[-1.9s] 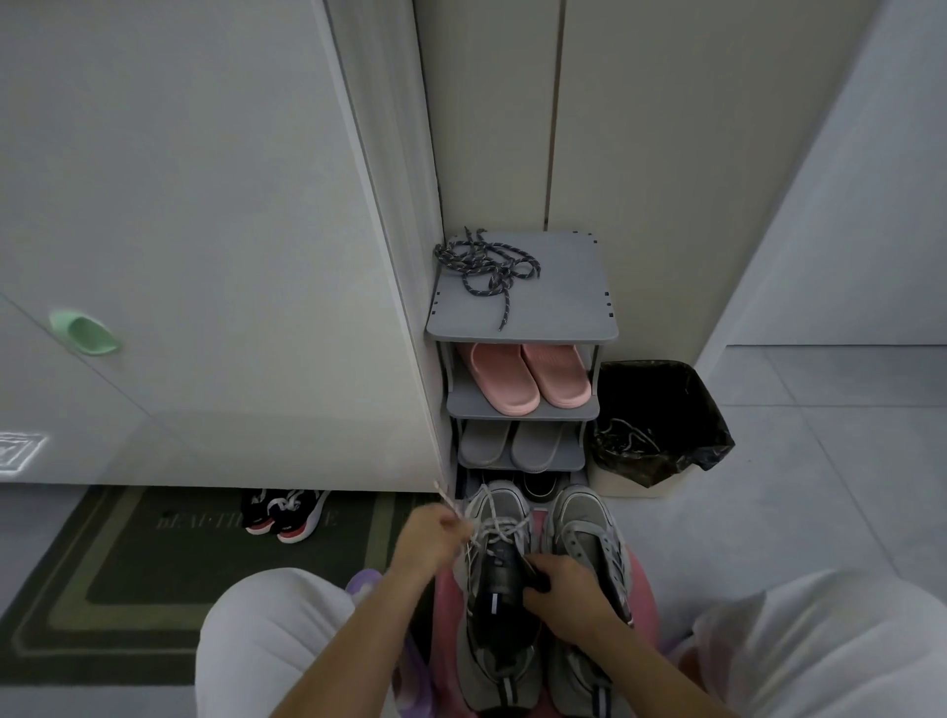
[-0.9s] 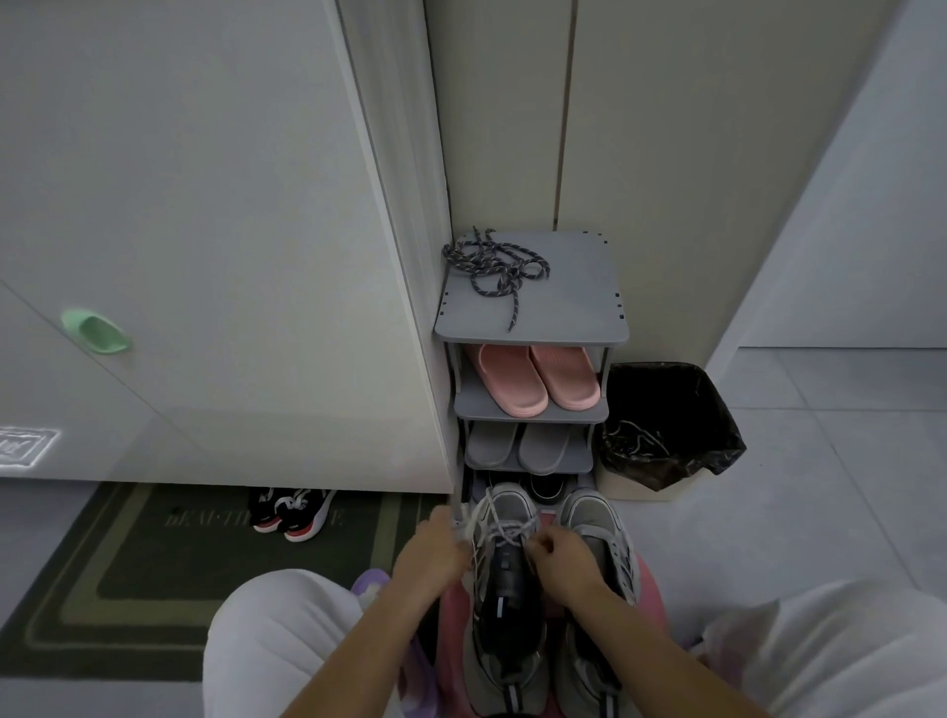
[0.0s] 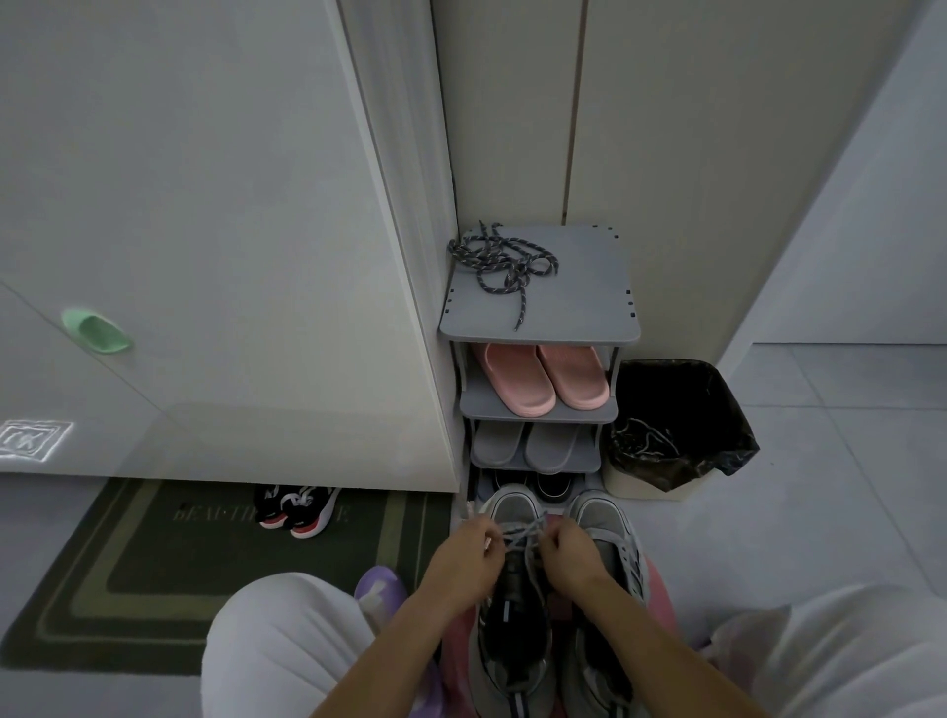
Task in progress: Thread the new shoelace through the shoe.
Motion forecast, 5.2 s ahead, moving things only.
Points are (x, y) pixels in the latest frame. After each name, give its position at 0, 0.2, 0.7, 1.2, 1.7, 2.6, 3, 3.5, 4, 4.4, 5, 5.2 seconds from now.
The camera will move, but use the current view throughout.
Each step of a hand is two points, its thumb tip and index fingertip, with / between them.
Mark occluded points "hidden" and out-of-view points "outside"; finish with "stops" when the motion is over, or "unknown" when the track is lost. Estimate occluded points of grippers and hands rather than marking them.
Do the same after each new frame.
white shoelace: (513, 536) (514, 537) (515, 538) (523, 536) (528, 534) (533, 527) (546, 529) (547, 514) (542, 512) (555, 517) (539, 526) (541, 529)
left hand: (502, 539)/(501, 544) (517, 569)/(506, 533) (510, 566)/(501, 551) (509, 563)/(508, 533) (506, 565)/(502, 529) (503, 568)/(496, 533) (504, 570)/(498, 536) (513, 578)/(500, 541) stops
right hand: (542, 532)/(547, 547) (527, 543)/(545, 557) (532, 540)/(543, 557) (534, 538)/(537, 553) (537, 543)/(544, 556) (526, 542)/(534, 550) (580, 496)/(577, 506) (547, 528)/(551, 543) (535, 536)/(545, 552) (571, 502)/(561, 514) (559, 525)/(556, 536) (558, 526)/(551, 546)

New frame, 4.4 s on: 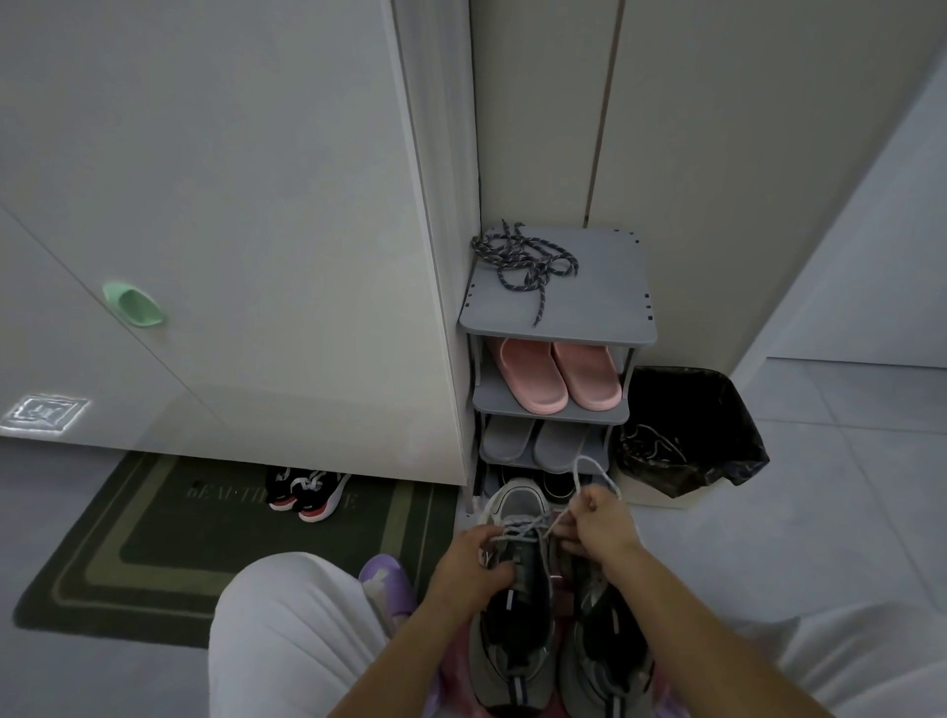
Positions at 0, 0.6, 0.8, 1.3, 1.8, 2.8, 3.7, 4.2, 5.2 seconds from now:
white shoelace: (562, 512) (545, 521) (548, 523) (541, 523) (541, 524) (534, 523) (527, 521) (524, 521) (510, 512)
left hand: (515, 568)/(508, 532) (515, 568)/(513, 536) (517, 567)/(516, 538) (515, 567)/(514, 536) (516, 547)/(514, 541) (504, 525)/(501, 540) (495, 491)/(486, 507) (481, 495)/(482, 510) (509, 526)/(494, 533)
right hand: (579, 499)/(569, 509) (566, 521)/(562, 532) (565, 521)/(557, 541) (562, 523)/(560, 539) (540, 535)/(553, 562) (537, 570)/(539, 562) stops

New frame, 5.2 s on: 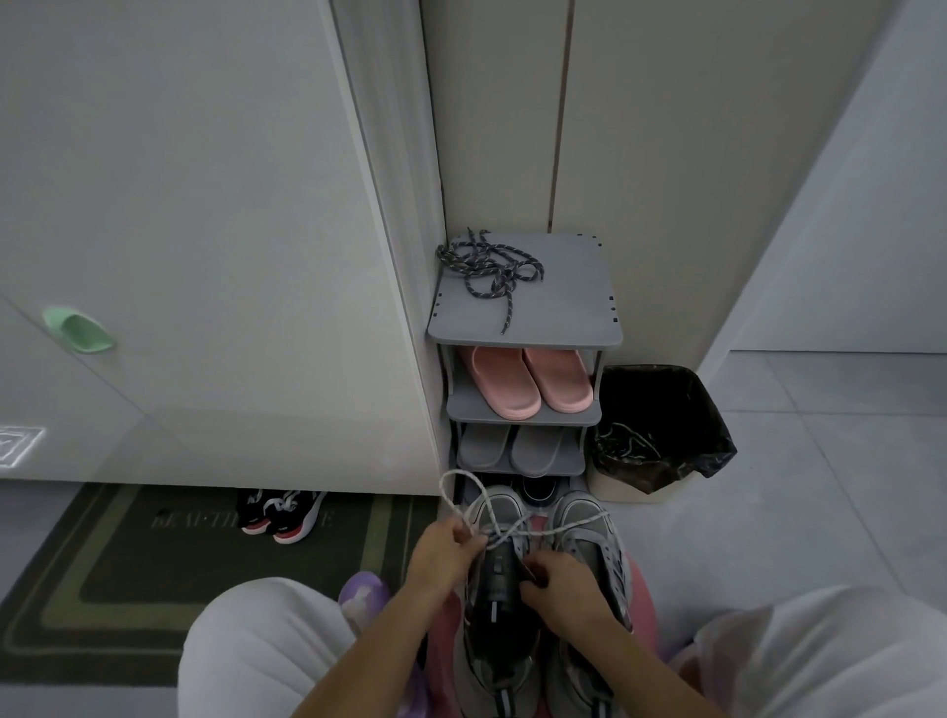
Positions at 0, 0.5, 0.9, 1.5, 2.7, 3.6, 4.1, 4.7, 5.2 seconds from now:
white shoelace: (488, 521) (493, 515) (487, 514) (489, 520) (497, 528) (505, 533) (498, 535) (502, 532) (503, 527)
left hand: (487, 535)/(472, 544) (465, 493)/(458, 502) (458, 499)/(449, 518) (457, 518)/(451, 530) (480, 536)/(466, 554) (475, 531)/(474, 513) (491, 544)/(474, 546) (505, 552)/(478, 569) (508, 561)/(485, 547)
right hand: (522, 576)/(520, 567) (524, 578)/(522, 572) (523, 578)/(518, 571) (524, 578)/(519, 570) (523, 578)/(519, 569) (539, 521)/(527, 525) (512, 525)/(518, 529) (518, 523)/(524, 529) (518, 513)/(529, 517)

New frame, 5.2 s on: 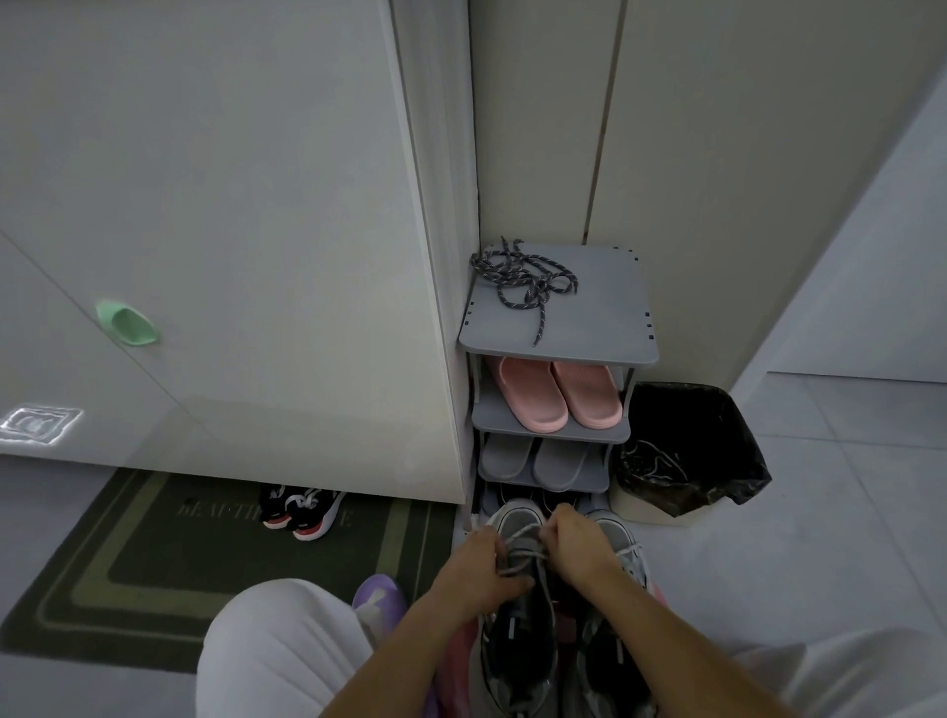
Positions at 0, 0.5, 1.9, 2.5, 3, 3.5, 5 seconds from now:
white shoelace: (525, 542) (530, 526) (542, 500) (546, 491) (526, 532) (530, 530) (544, 524)
left hand: (530, 578)/(507, 561) (519, 581)/(502, 560) (523, 577)/(501, 535) stops
right hand: (541, 528)/(552, 534) (547, 497)/(555, 508) (571, 471)/(581, 491) (575, 456)/(587, 479) (549, 536)/(553, 557) (555, 510)/(562, 535) (553, 507)/(558, 532)

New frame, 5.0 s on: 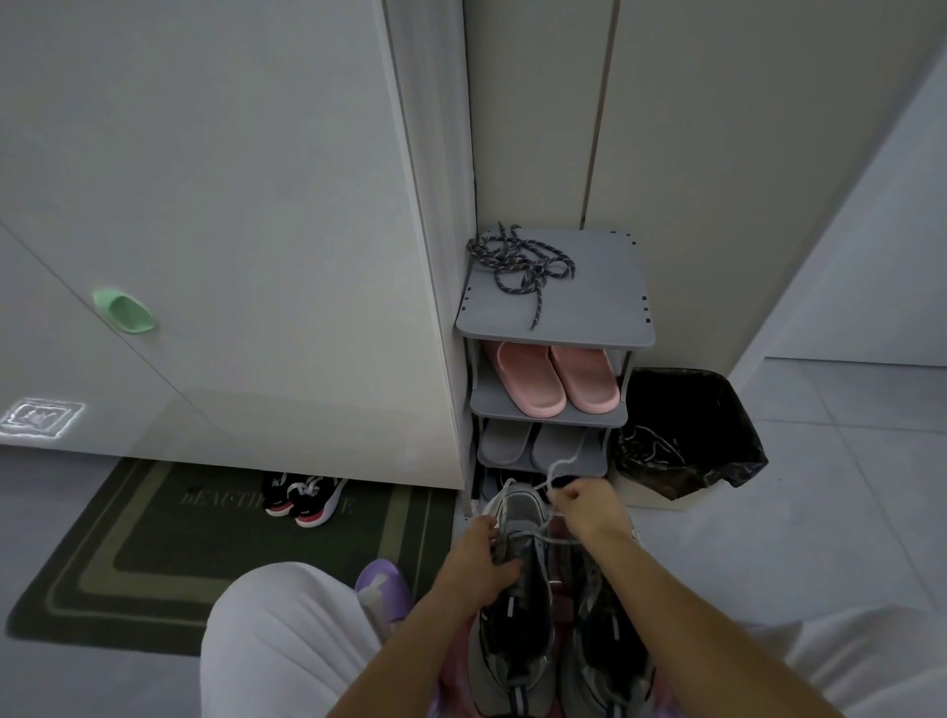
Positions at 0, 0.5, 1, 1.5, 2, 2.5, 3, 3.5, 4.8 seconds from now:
white shoelace: (542, 506) (529, 513) (514, 519) (523, 527) (499, 522) (520, 531) (483, 477) (491, 457) (459, 418)
left hand: (521, 560)/(503, 521) (521, 559)/(502, 521) (507, 524)/(504, 525) (486, 496)/(489, 508) (494, 451)/(492, 458) (492, 522)/(497, 528) (445, 394)/(453, 394) (469, 425)/(474, 424) (456, 412)/(463, 417)
right hand: (550, 490)/(556, 514) (558, 506)/(564, 513) (551, 519)/(553, 520) (527, 574)/(542, 585) (530, 573)/(540, 579) (529, 570)/(537, 576) (529, 572)/(536, 571) (489, 506)/(492, 517) (498, 571)/(528, 552)

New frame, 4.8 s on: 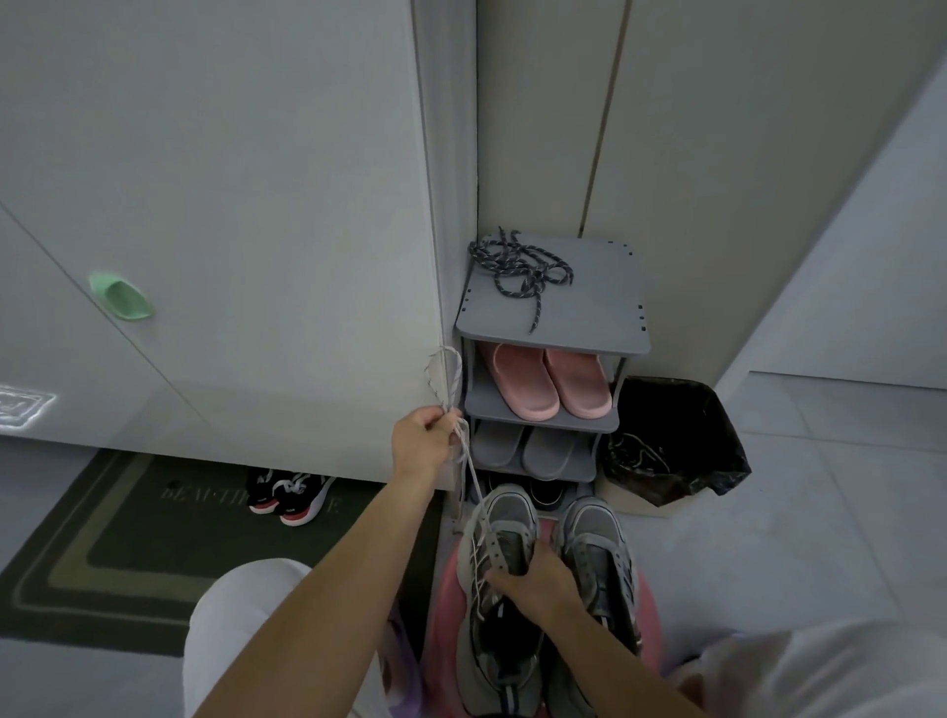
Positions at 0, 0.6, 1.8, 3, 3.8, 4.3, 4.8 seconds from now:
white shoelace: (456, 417) (469, 409) (511, 361) (552, 383) (555, 386) (599, 427) (599, 429)
left hand: (453, 412)/(460, 417) (472, 412)/(477, 421) (503, 357)/(512, 358) (552, 366)/(548, 365) (540, 370)/(540, 369) (600, 424)/(591, 394) (603, 424)/(584, 363)
right hand: (489, 572)/(519, 553) (482, 524)/(493, 536) (513, 452)/(511, 448) (563, 351)/(554, 355) (584, 394)/(584, 387) (594, 433)/(599, 429) (598, 428)/(604, 426)

